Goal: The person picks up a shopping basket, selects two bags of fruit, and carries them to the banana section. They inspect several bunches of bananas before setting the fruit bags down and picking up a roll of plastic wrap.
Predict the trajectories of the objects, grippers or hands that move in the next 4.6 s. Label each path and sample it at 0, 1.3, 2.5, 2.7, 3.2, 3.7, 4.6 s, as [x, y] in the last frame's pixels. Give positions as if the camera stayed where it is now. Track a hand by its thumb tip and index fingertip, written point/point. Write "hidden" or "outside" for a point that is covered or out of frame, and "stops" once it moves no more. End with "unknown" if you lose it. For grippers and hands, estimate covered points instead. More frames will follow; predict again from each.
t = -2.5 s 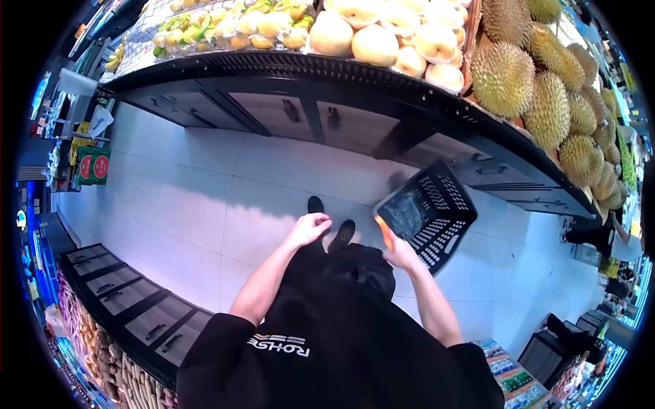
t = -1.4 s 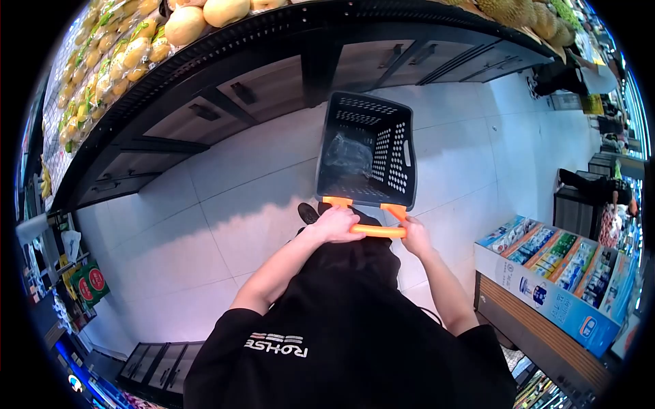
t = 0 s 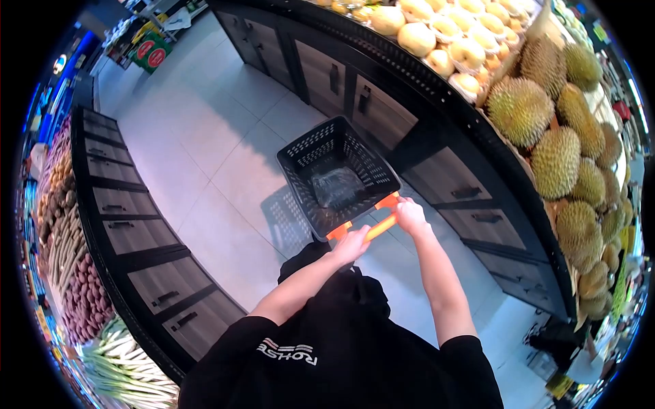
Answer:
black shopping basket with orange handle: [338, 178] [258, 84] [225, 57] [223, 53] [225, 48] [216, 24] [216, 24]
left hand: [369, 243]/[368, 232] [268, 111]/[267, 108] [241, 58]/[236, 66] [237, 55]/[232, 64] [230, 52]/[226, 58] outside outside
right hand: [398, 215]/[396, 213] [296, 90]/[289, 84] [252, 55]/[249, 50] [248, 50]/[247, 44] outside outside outside

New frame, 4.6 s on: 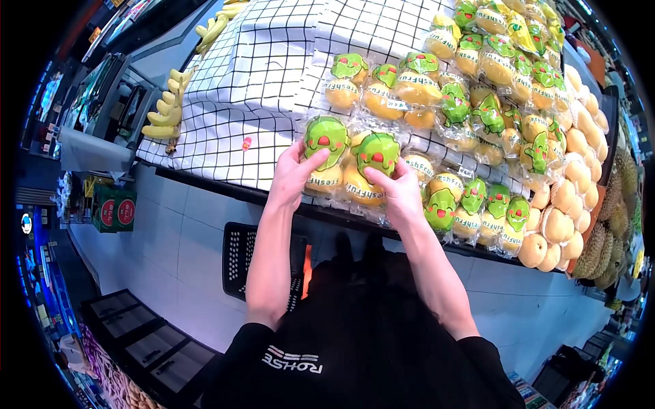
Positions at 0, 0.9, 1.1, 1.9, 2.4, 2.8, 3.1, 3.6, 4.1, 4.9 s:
bag of yellow fruit with green cartoon print: [324, 153] [349, 202] [354, 204] [372, 224] [371, 225] [365, 214] [368, 210] [367, 212] [353, 224] [339, 236]
bag of yellow fruit with green cartoon print: [372, 166] [419, 206] [426, 211] [431, 224] [430, 228] [425, 218] [424, 212] [422, 209] [408, 218] [394, 226]
left hand: [328, 152]/[326, 138] [347, 214]/[349, 182] [357, 224]/[354, 184] [346, 203]/[380, 188] [339, 203]/[381, 187] [339, 197]/[368, 181] [366, 209]/[366, 180] [375, 217]/[369, 183] [359, 223]/[356, 196] [342, 239]/[337, 207]
right hand: [366, 172]/[376, 149] [435, 218]/[419, 174] [432, 232]/[425, 181] [460, 198]/[425, 188] [465, 203]/[426, 190] [453, 201]/[421, 186] [441, 199]/[419, 184] [426, 213]/[423, 183] [412, 211]/[406, 190] [395, 224]/[392, 197]

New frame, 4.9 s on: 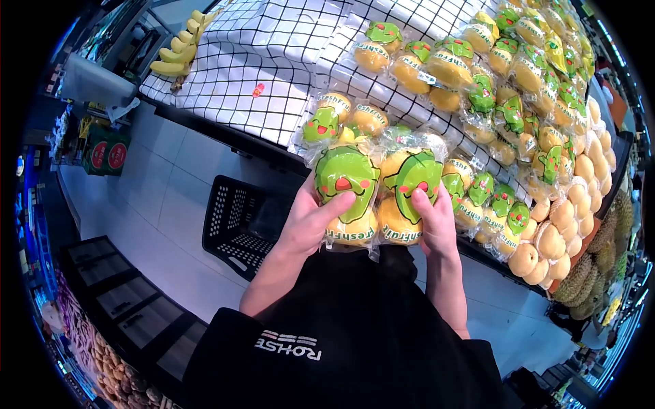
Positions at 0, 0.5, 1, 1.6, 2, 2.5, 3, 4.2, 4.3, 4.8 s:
bag of yellow fruit with green cartoon print: [347, 194] [326, 196] [321, 250] [292, 340] [230, 369] [173, 367] [124, 322] [65, 160] [69, 144] [87, 86]
bag of yellow fruit with green cartoon print: [407, 194] [387, 194] [382, 229] [330, 302] [250, 342] [175, 355] [122, 308] [68, 155] [73, 141] [88, 84]
left hand: [353, 196]/[350, 162] [332, 201]/[325, 162] [322, 250]/[317, 218] [289, 345]/[276, 317] [222, 373]/[218, 350] [168, 369]/[167, 356] [119, 324]/[122, 311] [61, 158]/[69, 151] [65, 142]/[73, 137] [83, 83]/[93, 79]
right hand: [412, 190]/[410, 165] [385, 199]/[390, 169] [380, 233]/[374, 199] [326, 307]/[314, 278] [240, 336]/[235, 323] [165, 351]/[168, 340] [116, 304]/[118, 294] [66, 149]/[73, 143] [70, 136]/[78, 130] [87, 79]/[96, 74]

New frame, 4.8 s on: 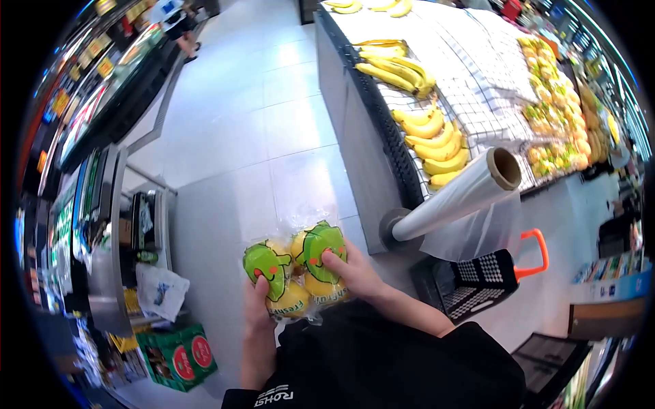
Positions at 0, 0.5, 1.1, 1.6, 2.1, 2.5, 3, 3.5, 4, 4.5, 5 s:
bag of yellow fruit with green cartoon print: [275, 277] [273, 245] [230, 194] [250, 158] [283, 98] [295, 87] [282, 49] [280, 33] [312, 18] [344, 18] [350, 17]
bag of yellow fruit with green cartoon print: [322, 262] [315, 247] [271, 208] [287, 174] [316, 108] [323, 90] [301, 47] [296, 39] [325, 23] [351, 22] [355, 25]
left hand: [257, 278]/[272, 257] [257, 231]/[280, 230] [220, 190]/[243, 181] [245, 141]/[266, 149] [278, 80]/[295, 95] [290, 72]/[305, 85] [277, 40]/[295, 47] [276, 27]/[287, 35] [314, 12]/[318, 20] [348, 14]/[351, 21] [354, 15]/[358, 19]
right hand: [320, 253]/[313, 238] [321, 235]/[316, 227] [264, 207]/[281, 190] [299, 161]/[297, 159] [327, 98]/[323, 100] [333, 81]/[332, 85] [310, 40]/[314, 43] [304, 33]/[307, 36] [332, 20]/[333, 22] [356, 19]/[360, 23] [358, 20]/[362, 27]

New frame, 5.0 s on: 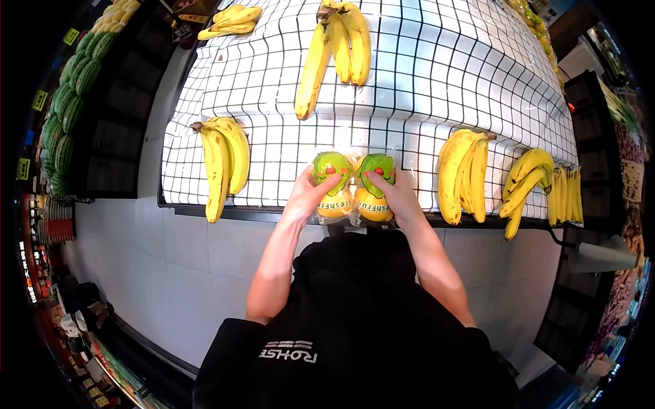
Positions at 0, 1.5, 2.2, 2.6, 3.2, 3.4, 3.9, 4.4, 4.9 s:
bag of yellow fruit with green cartoon print: [333, 185] [309, 193] [302, 199] [289, 206] [279, 260] [264, 285] [194, 300] [141, 295] [124, 246]
bag of yellow fruit with green cartoon print: [375, 186] [356, 191] [358, 195] [348, 202] [321, 246] [299, 267] [213, 286] [154, 284] [134, 234]
left hand: [339, 176]/[338, 165] [304, 184]/[310, 165] [293, 196]/[308, 170] [280, 200]/[294, 176] [271, 257]/[275, 236] [252, 282]/[256, 262] [183, 296]/[188, 279] [133, 292]/[141, 278] [119, 243]/[125, 236]
right hand: [370, 175]/[373, 167] [357, 180]/[356, 167] [362, 189]/[358, 167] [359, 185]/[346, 172] [318, 241]/[314, 222] [297, 262]/[292, 243] [206, 280]/[206, 266] [149, 276]/[150, 268] [130, 228]/[133, 223]

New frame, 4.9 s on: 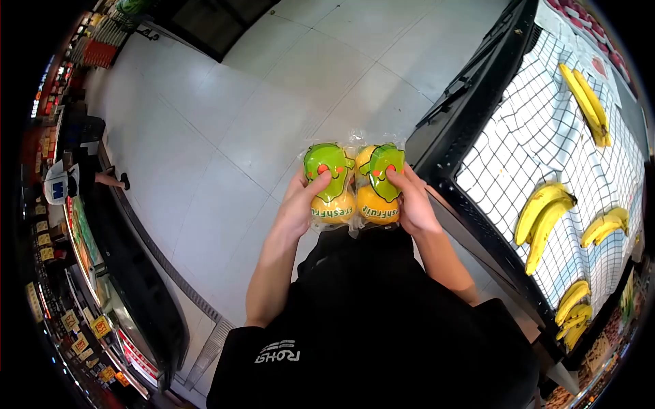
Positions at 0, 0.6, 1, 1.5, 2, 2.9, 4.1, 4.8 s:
bag of yellow fruit with green cartoon print: [330, 182] [362, 24] outside outside outside outside [555, 7] [556, 7]
bag of yellow fruit with green cartoon print: [380, 182] [405, 40] outside outside outside [555, 5] [552, 12] [553, 12]
left hand: [328, 173]/[330, 158] [364, 9]/[371, 15] outside outside outside [560, 0]/[561, 6] [554, 6]/[560, 10] [552, 5]/[560, 10]
right hand: [388, 172]/[381, 159] [417, 29]/[411, 31] outside outside outside [560, 6]/[559, 12] [555, 12]/[558, 24] [555, 11]/[559, 24]

